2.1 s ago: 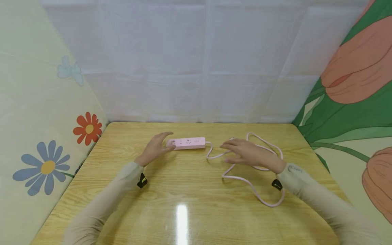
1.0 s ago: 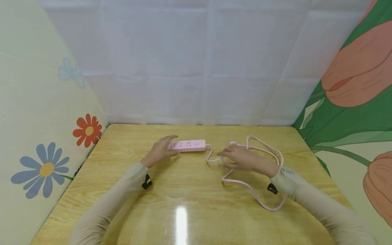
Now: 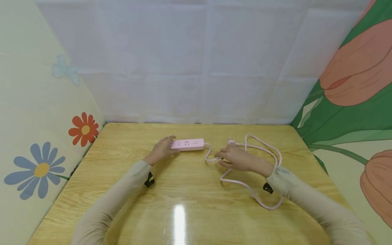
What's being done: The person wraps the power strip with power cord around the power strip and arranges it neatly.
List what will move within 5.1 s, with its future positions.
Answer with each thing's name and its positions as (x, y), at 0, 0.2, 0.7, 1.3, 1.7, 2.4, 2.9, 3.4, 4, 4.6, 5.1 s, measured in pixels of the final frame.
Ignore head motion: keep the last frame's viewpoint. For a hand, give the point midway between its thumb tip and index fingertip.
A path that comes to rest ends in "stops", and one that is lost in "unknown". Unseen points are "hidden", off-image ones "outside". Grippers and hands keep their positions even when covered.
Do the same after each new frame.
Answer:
pink power strip with cord: (186, 144) (186, 145) (186, 147) (186, 148) (188, 147) (189, 144) (193, 148) (196, 154) (198, 158) (201, 161) (200, 162)
left hand: (178, 145) (179, 147) (180, 152) (180, 153) (181, 153) (183, 153) (186, 155) (191, 159) (192, 162) stops
right hand: (219, 161) (219, 162) (220, 162) (220, 161) (222, 161) (218, 161) (213, 161) (213, 155) (215, 150) (220, 150) (221, 153)

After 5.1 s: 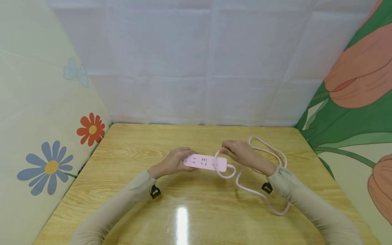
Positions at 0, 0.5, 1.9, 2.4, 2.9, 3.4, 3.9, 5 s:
pink power strip with cord: (205, 162) (205, 162) (207, 158) (207, 152) (209, 151) (206, 147) (204, 143) (201, 146)
left hand: (198, 165) (199, 165) (201, 161) (202, 155) (203, 153) (201, 150) (198, 147) (194, 150)

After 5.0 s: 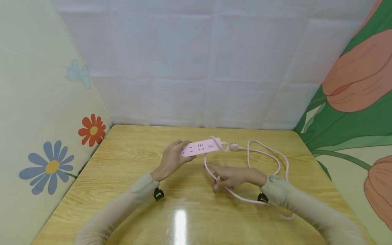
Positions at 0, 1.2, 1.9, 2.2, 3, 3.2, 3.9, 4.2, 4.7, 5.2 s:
pink power strip with cord: (201, 147) (205, 147) (201, 145) (200, 146) (198, 147) (198, 147) (200, 148) (202, 150) (203, 153) (204, 158)
left hand: (194, 151) (199, 151) (195, 150) (194, 151) (192, 152) (192, 152) (194, 154) (195, 156) (196, 158) (197, 162)
right hand: (210, 178) (212, 176) (213, 175) (214, 175) (212, 173) (213, 173) (217, 168) (219, 164) (220, 163) (221, 157)

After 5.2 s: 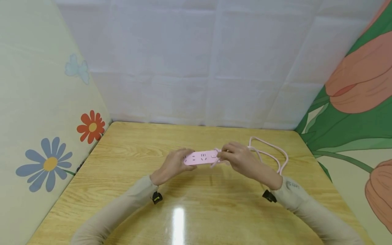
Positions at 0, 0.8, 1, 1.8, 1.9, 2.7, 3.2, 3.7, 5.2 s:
pink power strip with cord: (204, 157) (207, 163) (208, 164) (211, 168) (211, 168) (210, 167) (208, 163) (209, 163) (207, 157)
left hand: (196, 162) (200, 166) (200, 167) (203, 169) (203, 169) (202, 168) (203, 167) (203, 166) (202, 161)
right hand: (221, 157) (226, 153) (230, 153) (232, 145) (231, 145) (227, 140) (225, 143) (223, 145) (225, 152)

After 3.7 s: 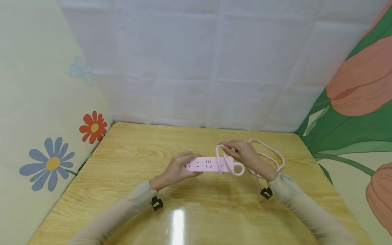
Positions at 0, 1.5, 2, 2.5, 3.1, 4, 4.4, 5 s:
pink power strip with cord: (209, 164) (208, 158) (208, 156) (208, 156) (206, 153) (202, 149) (200, 149) (198, 150)
left hand: (203, 167) (203, 162) (203, 161) (202, 160) (200, 158) (197, 155) (194, 156) (192, 157)
right hand: (223, 147) (226, 154) (228, 161) unknown

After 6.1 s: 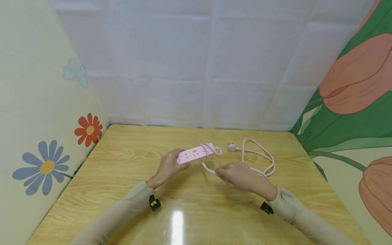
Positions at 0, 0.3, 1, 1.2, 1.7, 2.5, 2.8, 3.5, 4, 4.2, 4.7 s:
pink power strip with cord: (195, 153) (196, 155) (197, 158) (198, 160) (201, 164) (204, 164) (204, 165) (205, 166) (207, 166) stops
left hand: (189, 160) (190, 162) (191, 165) (192, 167) (193, 169) (195, 169) (196, 169) (198, 169) (199, 170) stops
right hand: (218, 177) (219, 175) (219, 167) (219, 166) (224, 163) (226, 146) (227, 145) (226, 141) (225, 137) (224, 139) (223, 144)

